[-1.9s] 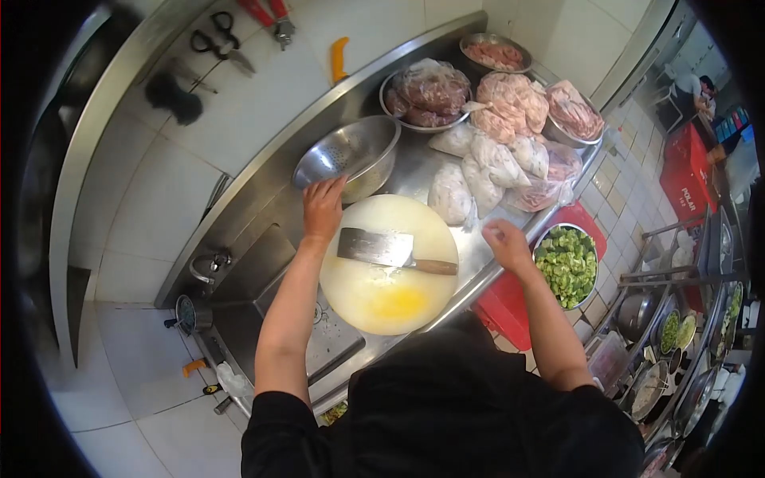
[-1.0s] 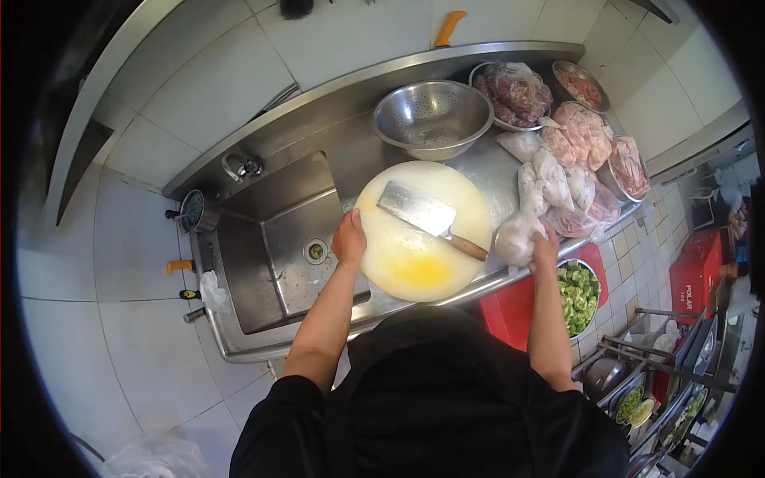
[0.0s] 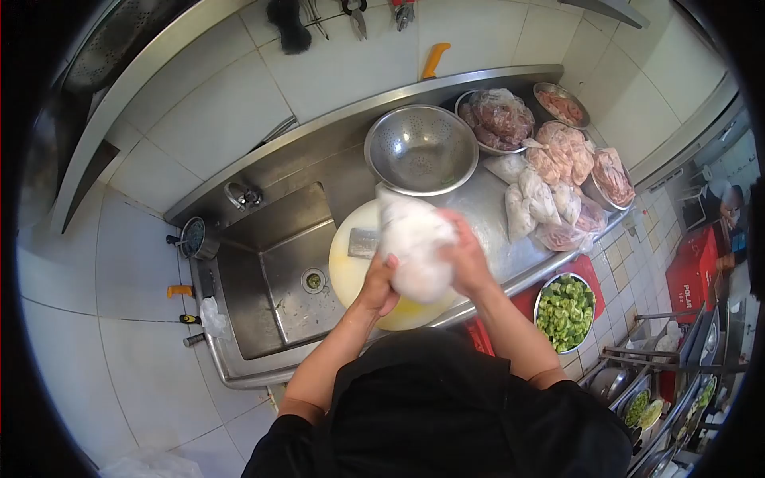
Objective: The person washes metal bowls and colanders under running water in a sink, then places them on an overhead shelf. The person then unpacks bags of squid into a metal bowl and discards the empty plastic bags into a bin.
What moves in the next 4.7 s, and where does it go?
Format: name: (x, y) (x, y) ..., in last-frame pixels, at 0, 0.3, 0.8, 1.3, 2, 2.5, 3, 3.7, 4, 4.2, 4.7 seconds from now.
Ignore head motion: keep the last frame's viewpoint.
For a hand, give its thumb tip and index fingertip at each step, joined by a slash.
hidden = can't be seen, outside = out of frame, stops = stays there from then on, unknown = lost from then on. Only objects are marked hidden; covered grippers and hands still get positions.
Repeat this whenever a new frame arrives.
clear plastic squid bag: (416, 245) (340, 283) (269, 378) (221, 448) (291, 273) (393, 196) (405, 153) (424, 127) (416, 147) (414, 154) (414, 154)
left hand: (393, 257)/(408, 238) (317, 281)/(336, 265) (248, 386)/(251, 357) (208, 467)/(194, 436) (278, 272)/(273, 262) (396, 190)/(383, 179) (410, 150)/(393, 135) (389, 137)/(373, 130) (373, 172)/(361, 165) (359, 180)/(347, 173) (336, 209)/(330, 202)
right hand: (444, 252)/(440, 212) (446, 171)/(444, 167) (445, 171)/(445, 169) (279, 331)/(278, 326) (297, 286)/(293, 244) (398, 198)/(401, 179) (419, 153)/(419, 142) (445, 102)/(437, 97) (421, 119)/(418, 115) (449, 160)/(442, 164) (452, 181)/(446, 187)

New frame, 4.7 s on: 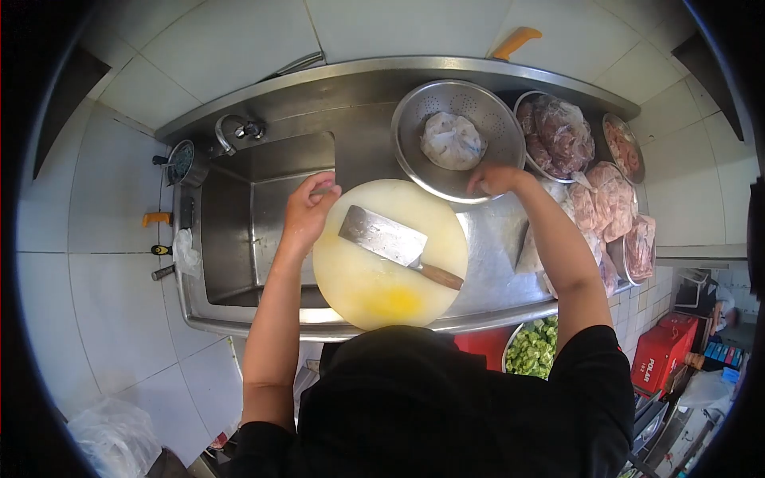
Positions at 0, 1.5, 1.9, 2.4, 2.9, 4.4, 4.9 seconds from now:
clear plastic squid bag: (453, 141) (446, 137) (475, 101) (490, 109) (474, 89) (258, 430) (265, 421)
left hand: (339, 189)/(334, 175) (253, 257)/(253, 248) (249, 275)/(250, 267) (249, 268)/(250, 257) (248, 272)/(249, 261) (260, 423)/(261, 440) (266, 408)/(268, 408)
right hand: (483, 187)/(474, 189) (450, 153)/(450, 136) (485, 81)/(489, 84) (487, 72)/(502, 80) (504, 71)/(502, 72) (471, 209)/(465, 199) (554, 212)/(557, 209)

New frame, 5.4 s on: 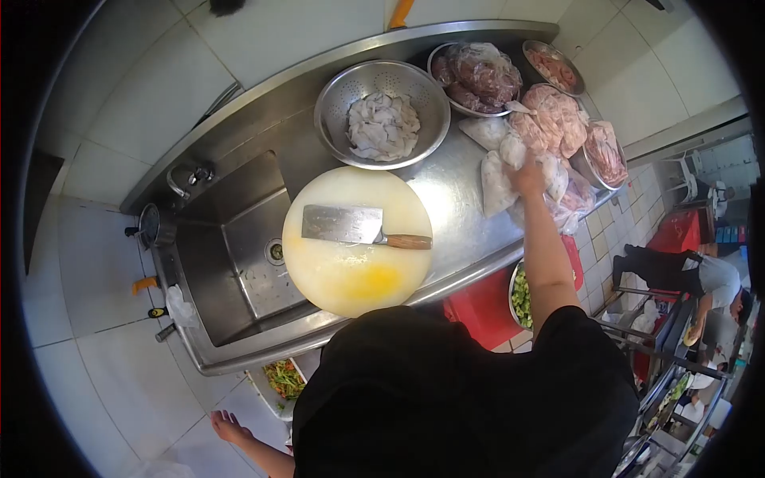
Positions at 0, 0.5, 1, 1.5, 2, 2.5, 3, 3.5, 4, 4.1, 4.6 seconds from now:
clear plastic squid bag: (516, 158) (496, 152) (371, 207) (380, 184) (350, 193) (378, 181) (401, 111) (384, 113) (395, 95) (391, 70) (396, 90)
left hand: (216, 414)/(213, 412) (220, 307)/(217, 289) (366, 192)/(374, 182) (374, 191)/(377, 184) (345, 199)/(341, 198) (368, 197)/(348, 184) (356, 111)/(353, 111) (293, 168)/(280, 157) (240, 258)/(240, 249) (240, 260)/(240, 251) (259, 262)/(255, 261)
right hand: (513, 167)/(534, 153) (519, 185)/(517, 160) (404, 198)/(406, 166) (388, 200)/(393, 168) (365, 198)/(366, 166) (402, 186)/(400, 157) (439, 95)/(432, 78) (393, 111)/(398, 100) (413, 53)/(418, 49) (414, 31)/(420, 28) (431, 41)/(423, 35)

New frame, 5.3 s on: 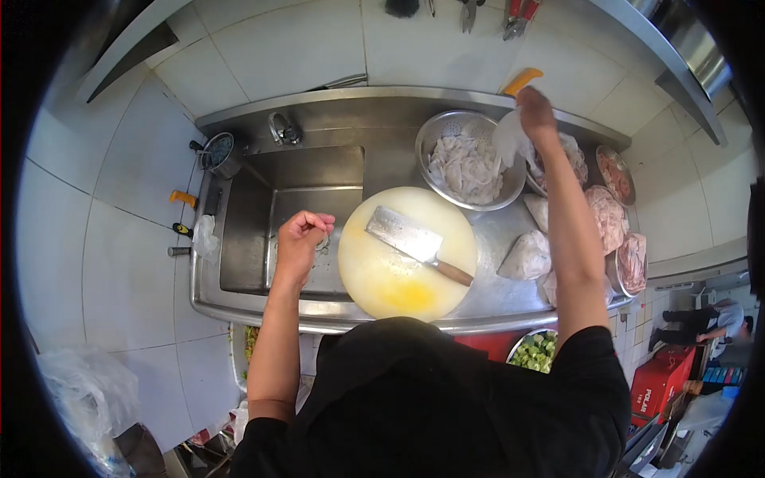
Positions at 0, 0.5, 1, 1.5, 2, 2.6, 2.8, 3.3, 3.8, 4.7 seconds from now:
clear plastic squid bag: (510, 137) (494, 130) (391, 170) (247, 243) (224, 422) hidden hidden hidden hidden hidden
clear plastic squid bag: (526, 256) (526, 256) (526, 256) (526, 252) (517, 232) (500, 197) (428, 206) (416, 211) (419, 223) (494, 147)
left hand: (328, 230)/(325, 228) (336, 226)/(334, 223) (384, 211)/(364, 169) (242, 271)/(243, 266) (223, 422)/(220, 425) (285, 282)/(287, 270) (400, 210)/(399, 194) (419, 176)/(421, 177) (426, 201)/(418, 202) (447, 135)/(426, 126)
right hand: (527, 102)/(520, 102) (532, 90)/(524, 91) (452, 148)/(446, 144) (522, 232)/(539, 225) (540, 243)/(559, 233) (521, 219)/(513, 199) (464, 219)/(446, 184) (417, 217)/(439, 182) (420, 221)/(434, 199) (518, 119)/(511, 110)

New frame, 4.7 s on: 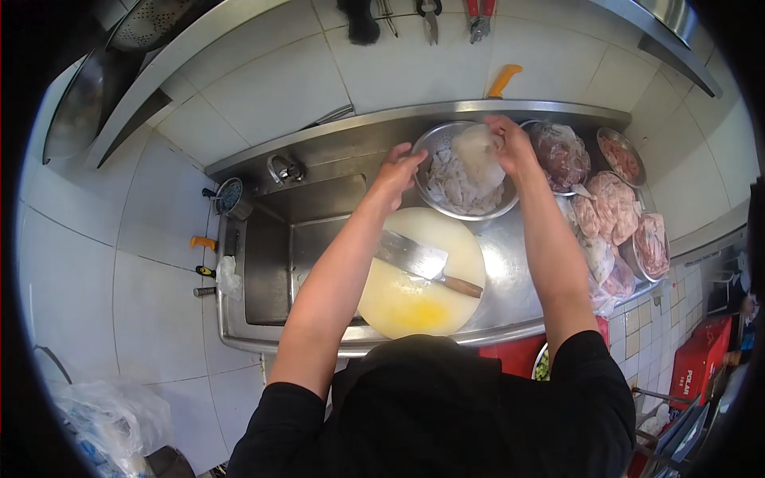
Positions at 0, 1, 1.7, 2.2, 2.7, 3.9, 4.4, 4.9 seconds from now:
clear plastic squid bag: (478, 155) (315, 231) (261, 477) hidden hidden hidden hidden hidden
clear plastic squid bag: (564, 210) (564, 210) (564, 210) (564, 210) (546, 207) (490, 218) (470, 225) (464, 231)
left hand: (428, 153)/(410, 147) (320, 222)/(315, 213) (268, 476)/outside (326, 447)/(326, 447) (236, 411)/(236, 409) (507, 207)/(493, 196) (492, 218)/(480, 208) (476, 204)/(475, 206)
right hand: (498, 122)/(491, 114) (455, 235)/(448, 222) (488, 217)/(484, 213) (539, 228)/(536, 224) (550, 218)/(563, 196) (517, 219)/(507, 199) (477, 237)/(490, 202) (474, 241)/(479, 212)

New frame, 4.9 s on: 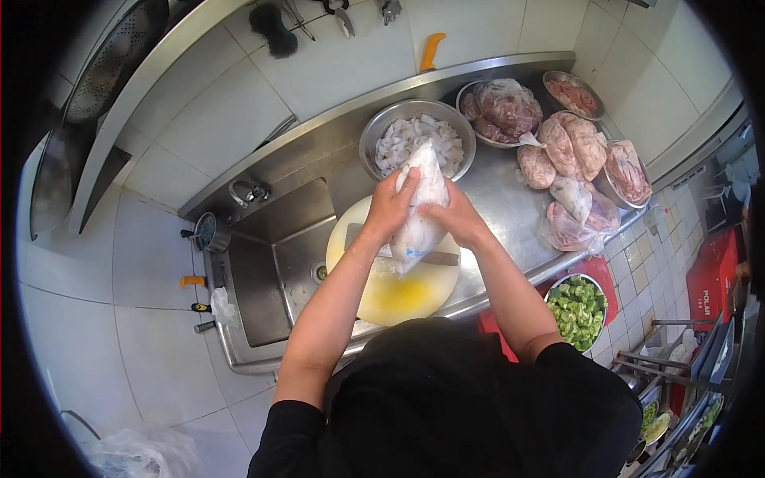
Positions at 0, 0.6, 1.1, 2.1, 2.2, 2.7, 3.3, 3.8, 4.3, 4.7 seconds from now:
clear plastic squid bag: (420, 203) (420, 206) (467, 173) (410, 128) (408, 123) (364, 119) (287, 276) (288, 430) (302, 436) (300, 427)
left hand: (417, 172)/(421, 175) (423, 181)/(420, 184) (372, 184)/(365, 169) (292, 260)/(292, 254) (273, 278)/(275, 272) (273, 290)/(273, 283) (270, 297)/(270, 293) (277, 437)/(281, 440) (294, 444)/(296, 447) (288, 435)/(291, 436)
right hand: (426, 208)/(426, 180) (432, 200)/(428, 174) (484, 164)/(471, 143) (416, 115)/(420, 112) (406, 124)/(411, 118) (390, 123)/(390, 112) (356, 225)/(349, 214) (465, 177)/(468, 161) (447, 212)/(445, 200) (487, 191)/(488, 184)

